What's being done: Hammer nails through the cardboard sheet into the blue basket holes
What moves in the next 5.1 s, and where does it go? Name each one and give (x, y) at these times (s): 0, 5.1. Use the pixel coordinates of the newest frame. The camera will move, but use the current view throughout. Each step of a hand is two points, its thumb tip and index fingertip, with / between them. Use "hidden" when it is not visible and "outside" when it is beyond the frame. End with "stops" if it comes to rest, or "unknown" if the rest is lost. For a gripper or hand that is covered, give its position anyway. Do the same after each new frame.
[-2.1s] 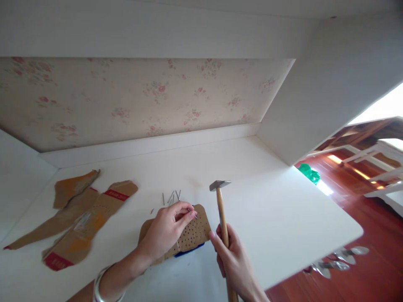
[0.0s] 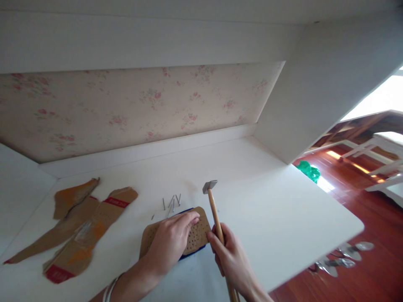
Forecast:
left hand: (194, 222)/(200, 218) (195, 225)/(201, 231)

